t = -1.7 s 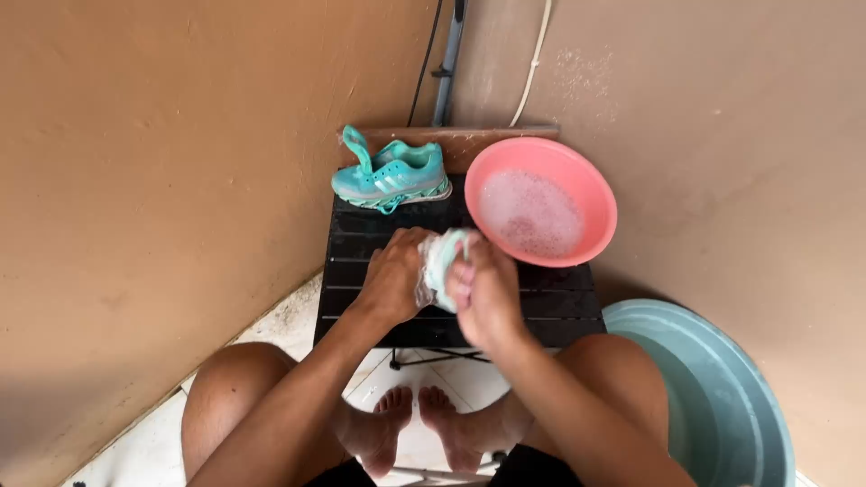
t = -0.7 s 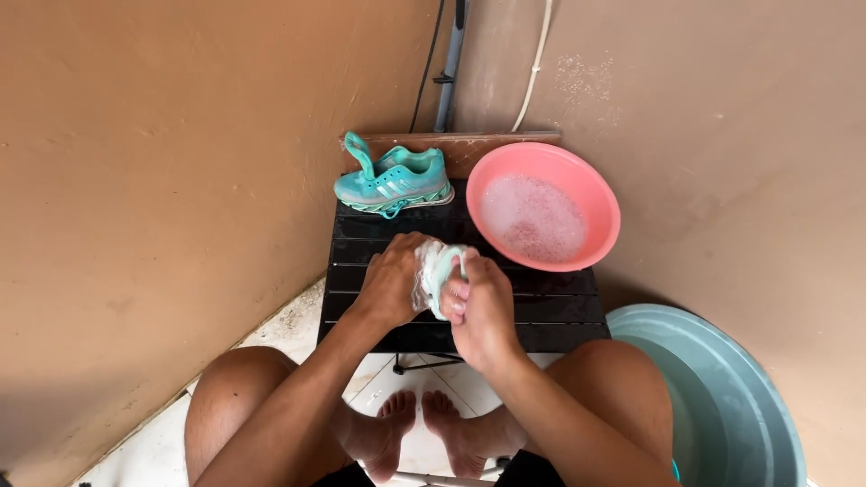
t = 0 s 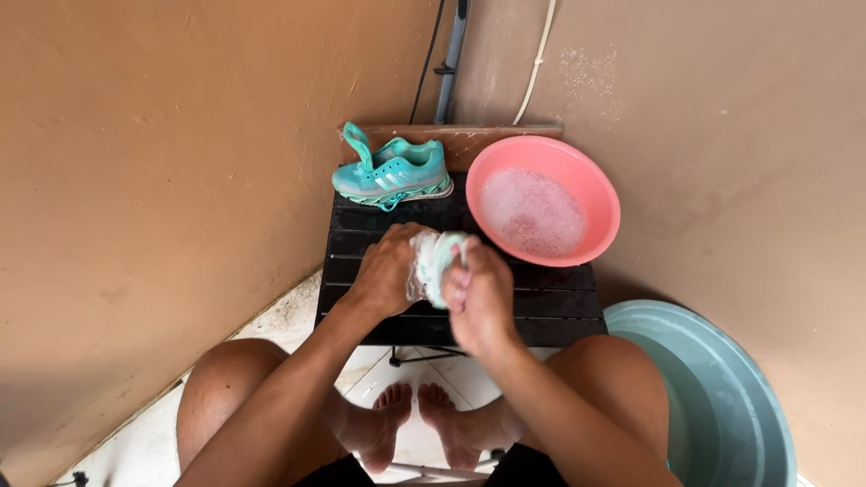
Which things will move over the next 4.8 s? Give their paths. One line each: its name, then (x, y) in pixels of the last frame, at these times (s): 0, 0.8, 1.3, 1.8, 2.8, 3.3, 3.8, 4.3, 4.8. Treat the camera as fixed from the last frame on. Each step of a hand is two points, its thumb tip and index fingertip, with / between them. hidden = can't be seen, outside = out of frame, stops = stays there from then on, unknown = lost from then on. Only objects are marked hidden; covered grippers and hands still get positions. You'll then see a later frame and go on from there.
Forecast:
mint green scrub brush: (445, 268) (447, 265) (467, 264) (442, 272) (446, 273) (447, 267) (428, 282) (440, 271) (439, 273)
left hand: (441, 284)/(436, 245) (449, 297)/(443, 260) (422, 303)/(425, 249) (417, 299)/(412, 255) (421, 290)/(420, 261) (425, 296)/(423, 267) (430, 296)/(431, 263) (422, 287)/(418, 256) (426, 301)/(420, 249)
right hand: (476, 242)/(461, 250) (479, 236)/(464, 247) (457, 256)/(465, 274) (452, 263)/(444, 288) (458, 258)/(454, 287) (459, 253)/(458, 285) (436, 257)/(445, 292) (451, 257)/(452, 289) (455, 253)/(452, 285)

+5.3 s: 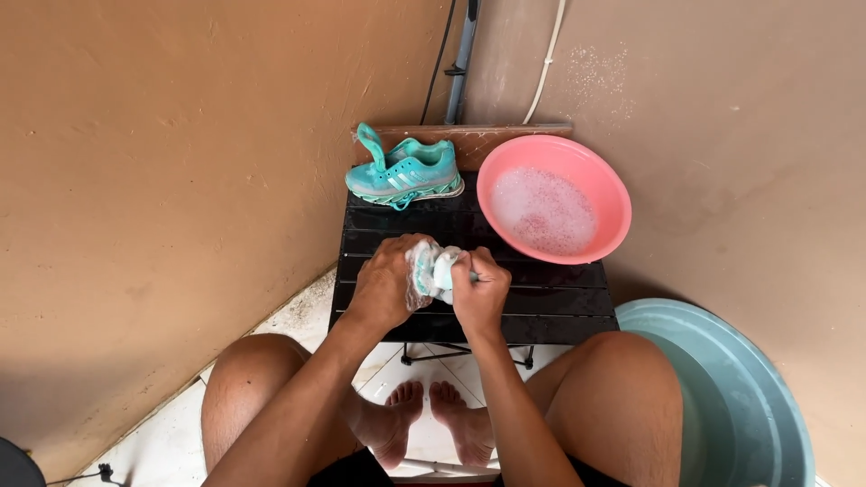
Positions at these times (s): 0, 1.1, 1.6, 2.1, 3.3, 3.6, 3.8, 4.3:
left hand: (437, 302)/(431, 246) (442, 296)/(431, 244) (444, 298)/(437, 239) (452, 293)/(441, 242) (432, 300)/(426, 238) (441, 298)/(448, 237) (441, 296)/(452, 241) (427, 306)/(433, 246)
right hand: (464, 251)/(456, 282) (465, 243)/(466, 277) (475, 245)/(468, 274) (475, 248)/(471, 282) (457, 251)/(453, 283) (464, 246)/(461, 280) (469, 246)/(469, 271) (439, 264)/(446, 281)

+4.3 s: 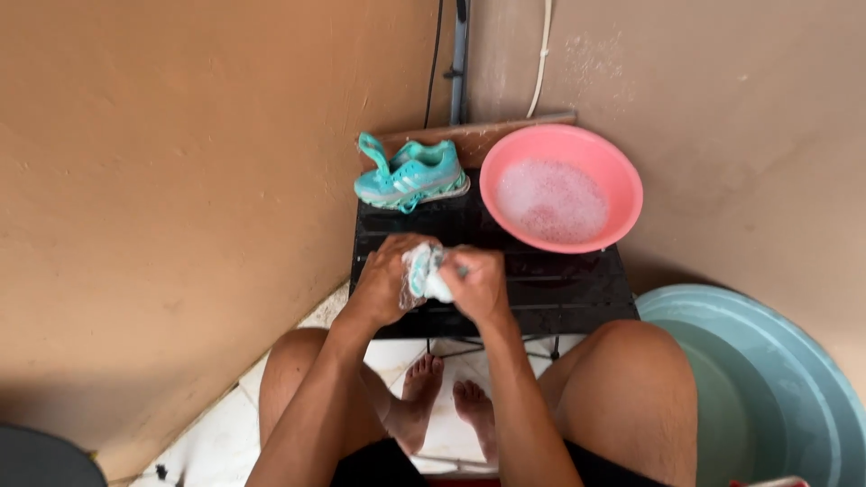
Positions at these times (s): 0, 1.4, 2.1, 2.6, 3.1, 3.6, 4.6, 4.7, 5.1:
mint green scrub brush: (444, 277) (454, 269) (441, 216) (448, 267) (453, 250) (454, 250) (460, 254) (451, 279) (463, 259)
right hand: (442, 263)/(451, 279) (460, 238)/(469, 264) (439, 200)/(437, 212) (454, 243)/(447, 254) (468, 228)/(461, 236) (473, 226)/(466, 236) (480, 228)/(472, 242) (472, 252)/(462, 266) (486, 230)/(480, 243)

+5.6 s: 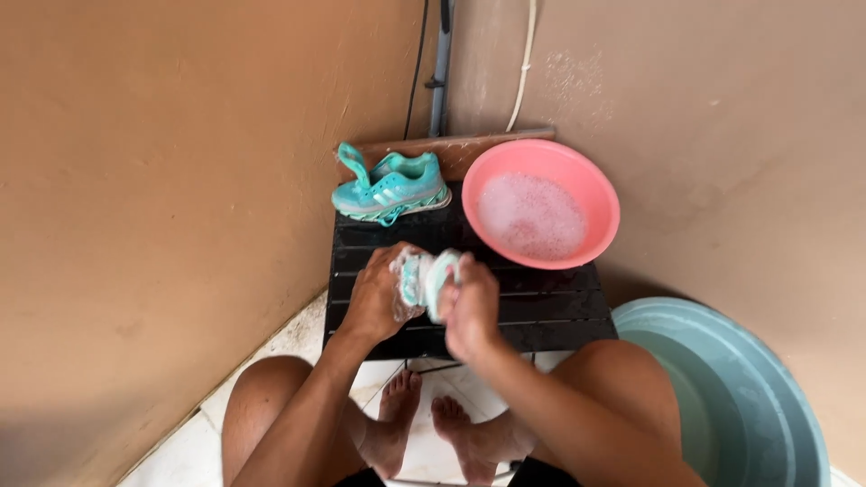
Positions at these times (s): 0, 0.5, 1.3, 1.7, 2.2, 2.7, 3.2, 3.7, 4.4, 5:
soapy turquoise sneaker: (415, 280) (419, 282) (418, 276) (418, 283) (417, 280) (429, 280) (430, 271) (434, 269) (423, 281) (422, 281)
mint green scrub brush: (441, 284) (448, 272) (438, 295) (445, 270) (439, 296) (482, 211) (515, 228) (527, 209) (435, 266) (432, 264)
left hand: (434, 312)/(422, 260) (431, 316)/(423, 260) (431, 311)/(420, 253) (437, 310)/(427, 259) (431, 315)/(423, 260) (424, 309)/(417, 256) (434, 301)/(420, 251) (435, 295)/(421, 245) (435, 303)/(417, 260) (433, 293)/(416, 259)
right hand: (468, 258)/(457, 270) (474, 241)/(459, 253) (462, 260)/(447, 276) (473, 243)/(459, 256) (463, 266)/(447, 280) (477, 202)/(484, 209) (507, 232)/(516, 231) (509, 211)/(521, 216) (438, 240)/(447, 265) (440, 237)/(450, 266)

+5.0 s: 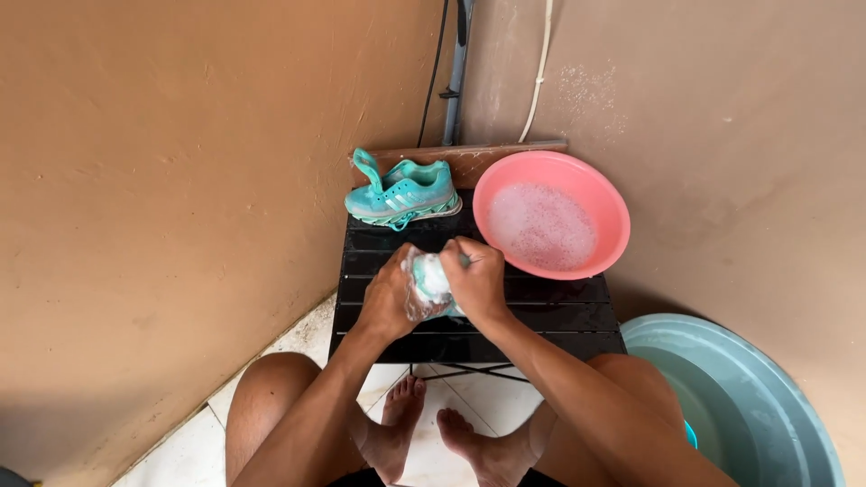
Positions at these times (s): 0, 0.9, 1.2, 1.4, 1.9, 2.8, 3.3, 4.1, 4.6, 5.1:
soapy turquoise sneaker: (430, 287) (428, 286) (422, 281) (444, 301) (454, 312) (454, 303) (449, 310) (417, 293) (455, 305) (428, 296)
mint green scrub brush: (441, 271) (438, 279) (442, 290) (449, 267) (453, 272) (451, 267) (440, 276) (427, 292) (454, 255) (436, 296)
left hand: (441, 300)/(426, 266) (443, 301)/(428, 268) (441, 313)/(429, 271) (454, 317)/(445, 273) (460, 320)/(462, 273) (454, 313)/(455, 266) (451, 308)/(447, 277) (437, 303)/(436, 274) (458, 319)/(459, 264) (447, 312)/(448, 265)
right hand: (449, 245)/(459, 273) (443, 251)/(460, 281) (435, 270)/(457, 293) (449, 259)/(466, 277) (456, 271)/(471, 286) (450, 252)/(468, 267) (437, 262)/(456, 275) (424, 305)/(455, 316) (450, 248)/(474, 264) (431, 307)/(463, 320)

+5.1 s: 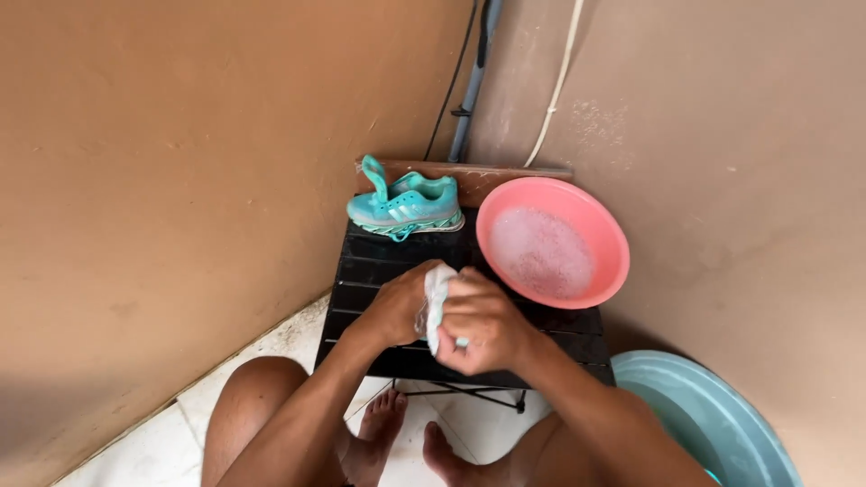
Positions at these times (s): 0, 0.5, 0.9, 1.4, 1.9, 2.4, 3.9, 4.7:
soapy turquoise sneaker: (426, 311) (436, 298) (423, 298) (429, 298) (422, 297) (450, 309) (442, 306) (424, 284)
mint green scrub brush: (440, 314) (461, 287) (446, 293) (453, 290) (440, 292) (464, 272) (452, 274) (433, 314)
left hand: (444, 330)/(450, 282) (449, 314)/(430, 275) (444, 307)/(418, 278) (441, 306)/(428, 275) (438, 312)/(439, 280) (445, 320)/(446, 302) (439, 311)/(437, 290) (432, 304)/(433, 296)
right hand: (434, 324)/(465, 340) (465, 259)/(477, 293) (447, 274)/(461, 301) (458, 267)/(465, 296) (444, 263)/(462, 293) (469, 248)/(478, 277) (448, 260)/(465, 280) (427, 323)/(453, 338)

